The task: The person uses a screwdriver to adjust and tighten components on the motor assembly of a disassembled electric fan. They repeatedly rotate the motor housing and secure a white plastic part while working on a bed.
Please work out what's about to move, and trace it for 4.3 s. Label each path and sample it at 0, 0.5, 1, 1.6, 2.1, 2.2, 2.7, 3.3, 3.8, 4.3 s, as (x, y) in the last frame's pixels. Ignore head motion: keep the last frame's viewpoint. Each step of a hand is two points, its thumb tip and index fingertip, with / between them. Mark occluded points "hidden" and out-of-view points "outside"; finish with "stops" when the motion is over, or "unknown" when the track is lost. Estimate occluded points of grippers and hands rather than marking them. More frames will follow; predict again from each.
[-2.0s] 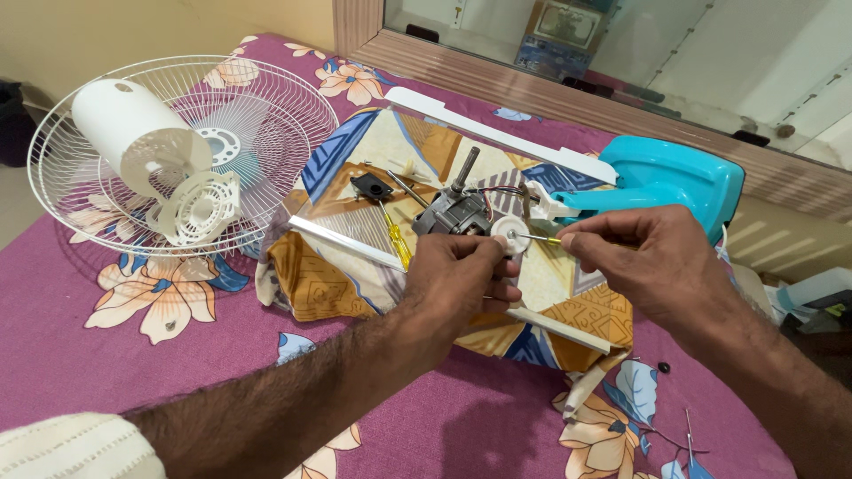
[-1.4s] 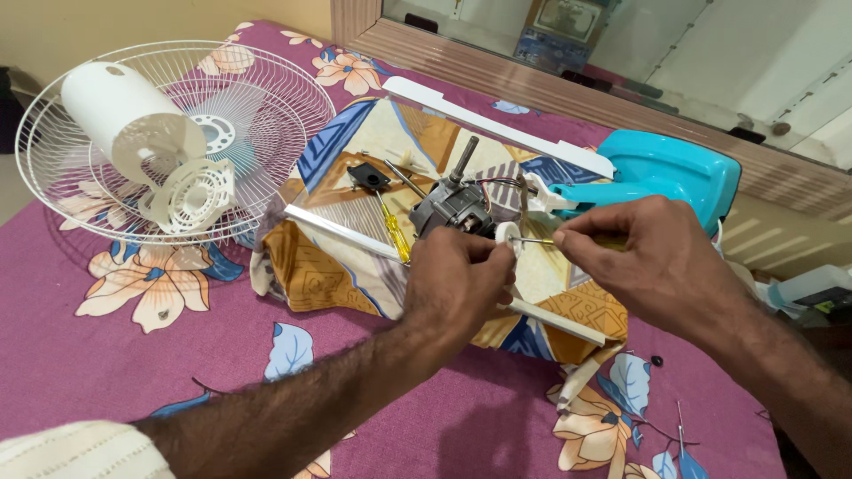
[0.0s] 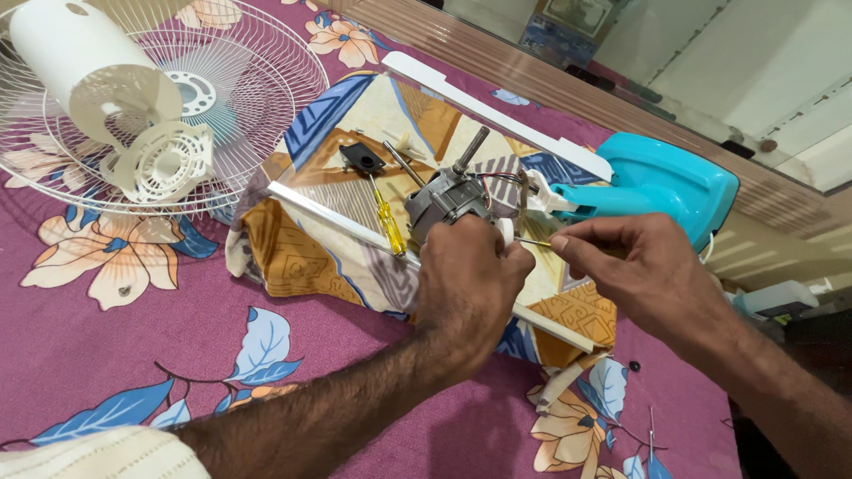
yellow-handled screwdriver: (550, 245) (552, 241) (553, 241) (545, 241) (551, 229) (600, 232) (570, 223) (549, 240) (544, 249) (554, 250)
grey metal fan motor: (449, 205) (448, 205) (448, 207) (448, 210) (447, 211) (448, 210) (449, 206) (449, 204) (445, 208) (446, 181)
round white plastic gear: (505, 233) (504, 233) (506, 234) (498, 237) (497, 244) (499, 241) (517, 228) (509, 237) (498, 231) (551, 207)
left hand: (520, 248)/(502, 270) (517, 252)/(508, 266) (525, 252)/(511, 276) (508, 254)/(503, 264) (493, 262)/(504, 275) (493, 255)/(507, 272) (503, 241)/(517, 254) (495, 249)/(501, 258) (428, 238)/(394, 182) (525, 210)/(531, 189)
right hand: (556, 244)/(556, 250) (557, 241)/(560, 240) (559, 240)/(562, 241) (550, 239)/(555, 236) (564, 236)/(565, 234) (584, 198)/(569, 210) (531, 232)/(528, 238) (514, 239)/(513, 251) (512, 228)/(504, 239) (558, 213)/(537, 213)

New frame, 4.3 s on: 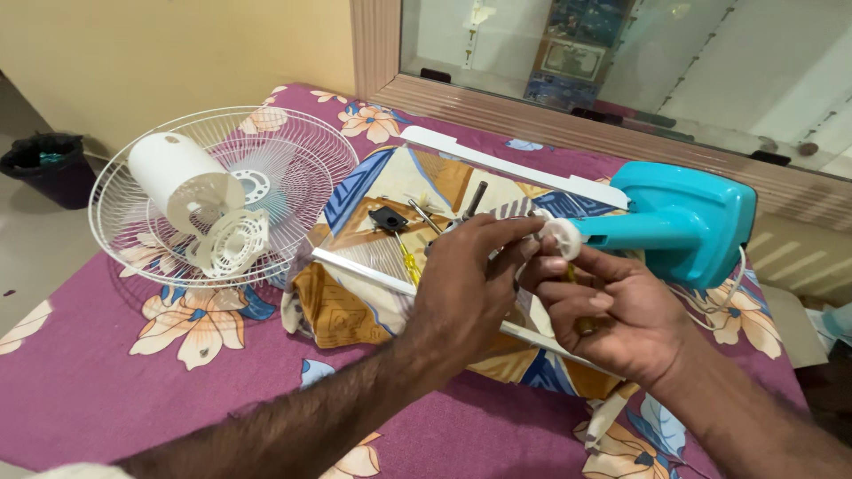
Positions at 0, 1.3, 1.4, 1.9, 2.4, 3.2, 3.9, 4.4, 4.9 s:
yellow-handled screwdriver: (572, 279) (563, 283) (561, 284) (559, 287) (552, 285) (551, 279) (569, 271) (557, 269) (554, 271)
grey metal fan motor: (459, 229) (472, 246) (472, 247) (474, 246) (471, 249) (459, 256) stops
round white plastic gear: (560, 239) (514, 273) (513, 276) (514, 279) (507, 288) (496, 293) (498, 290) stops
left hand: (533, 245)/(537, 226) (473, 274)/(455, 222) (474, 276)/(454, 224) (472, 279)/(457, 228) (469, 280)/(444, 233) (485, 290)/(494, 313) (488, 281)/(493, 304) stops
right hand: (571, 245)/(550, 247) (527, 274)/(524, 279) (527, 276)/(522, 281) (527, 279)/(523, 285) (513, 284)/(520, 287) (506, 291)/(515, 289) (561, 279)/(555, 288) (539, 277)/(540, 263) (537, 282)/(537, 268)

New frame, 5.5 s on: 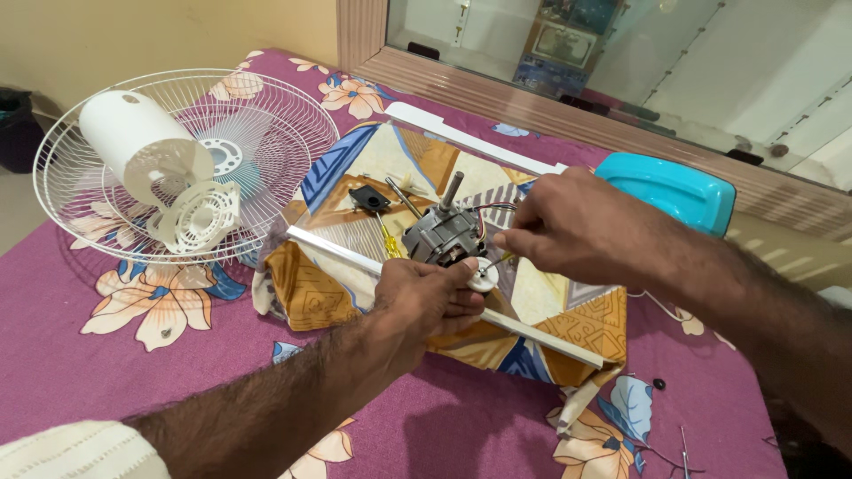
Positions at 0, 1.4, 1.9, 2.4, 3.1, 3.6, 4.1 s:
yellow-handled screwdriver: (513, 254) (499, 243) (495, 241) (499, 231) (501, 254) (504, 245) (520, 228)
grey metal fan motor: (442, 236) (444, 220) (443, 220) (450, 217) (461, 224) stops
round white plastic gear: (481, 274) (468, 255) (468, 255) (468, 255) (476, 271) (476, 265) (476, 263)
left hand: (471, 264)/(474, 290) (456, 253)/(456, 272) (425, 266)/(430, 278) (452, 233)/(454, 239) (466, 251)/(413, 225) (464, 242)/(422, 212) (465, 239)/(430, 208)
right hand: (498, 244)/(526, 252) (488, 251)/(517, 256) (487, 246)/(499, 237) (508, 237)/(503, 230) (490, 253)/(522, 255) (512, 248)/(513, 243) (496, 252)/(509, 227)

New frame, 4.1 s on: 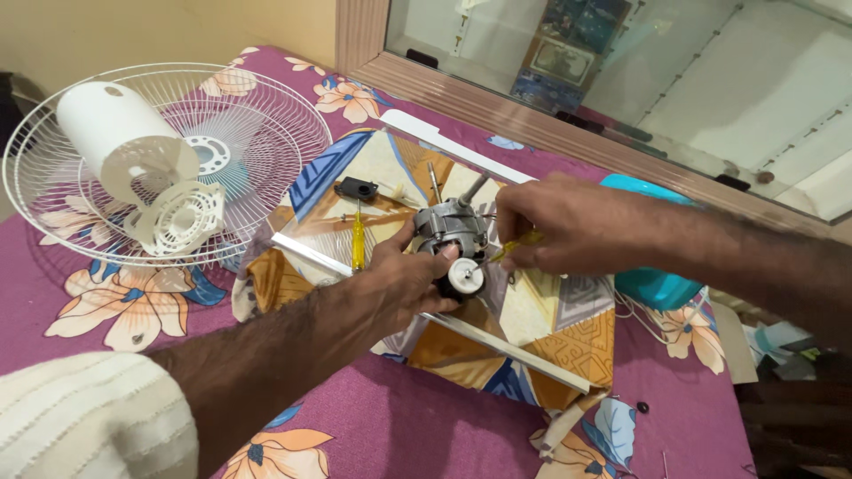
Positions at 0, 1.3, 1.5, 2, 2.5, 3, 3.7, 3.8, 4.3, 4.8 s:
yellow-handled screwdriver: (513, 245) (494, 253) (499, 254) (503, 241) (494, 255) (510, 264) (503, 269) (515, 269) (489, 255) (499, 241)
round white plastic gear: (466, 275) (463, 273) (465, 273) (465, 273) (465, 272) (467, 281) (467, 280) (468, 279) (461, 271) (451, 263)
left hand: (455, 252)/(422, 217) (455, 247)/(420, 219) (452, 247)/(409, 223) (453, 247)/(412, 222) (456, 246)/(421, 222) (461, 253)/(416, 220) (461, 255)/(411, 226) (458, 255)/(410, 226) (451, 248)/(412, 221) (442, 239)/(415, 215)
right hand: (487, 269)/(501, 243) (513, 258)/(500, 241) (503, 247)/(529, 262) (496, 262)/(506, 238) (528, 257)/(506, 255) (493, 277)/(515, 265) (498, 259)/(518, 281) (487, 255)/(512, 286) (510, 257)/(497, 251) (488, 261)/(520, 248)

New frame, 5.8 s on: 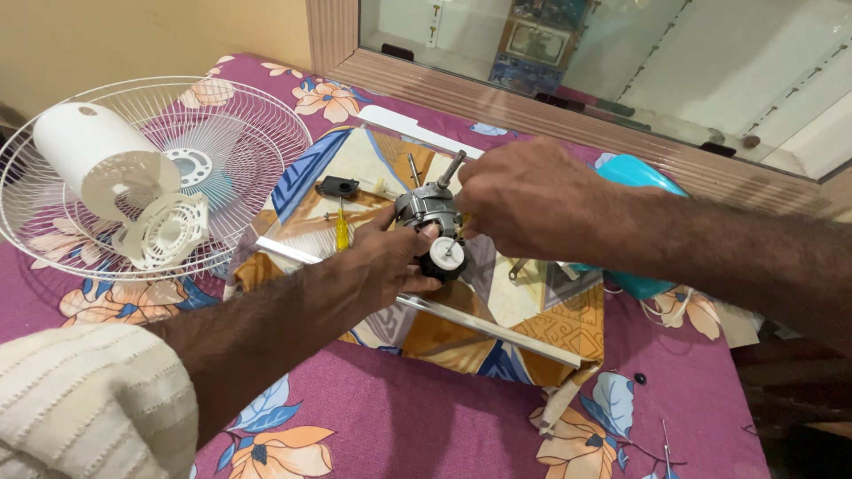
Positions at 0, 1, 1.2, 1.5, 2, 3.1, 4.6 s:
yellow-handled screwdriver: (466, 222) (474, 230) (488, 220) (470, 234) (468, 232) (503, 207) (504, 218)
left hand: (434, 232)/(421, 210) (432, 228)/(394, 210) (433, 229)/(403, 207) (430, 229)/(397, 210) (433, 230)/(410, 207) (431, 230)/(419, 212) (436, 236)/(400, 208)
right hand: (472, 225)/(483, 216) (461, 220)/(503, 221) (468, 238)/(473, 219) (484, 230)/(520, 230) (480, 232)/(484, 230) (473, 255)/(492, 233) (493, 236)/(482, 221)

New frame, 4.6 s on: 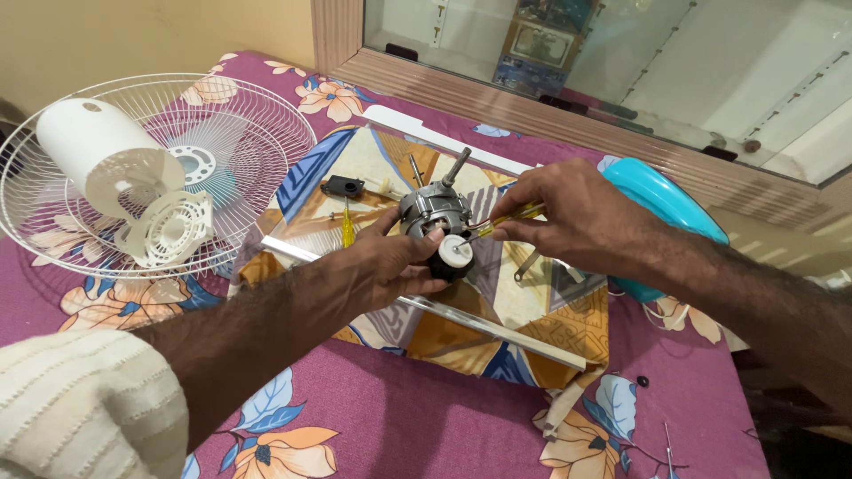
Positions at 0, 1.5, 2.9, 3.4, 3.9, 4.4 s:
yellow-handled screwdriver: (509, 220) (489, 229) (490, 246) (501, 253) (485, 240) (501, 229)
right hand: (498, 237)/(487, 222) (492, 250)/(504, 230) (520, 261)/(512, 242) (484, 239)/(509, 270) (507, 246)/(510, 235) (484, 248)/(505, 229)

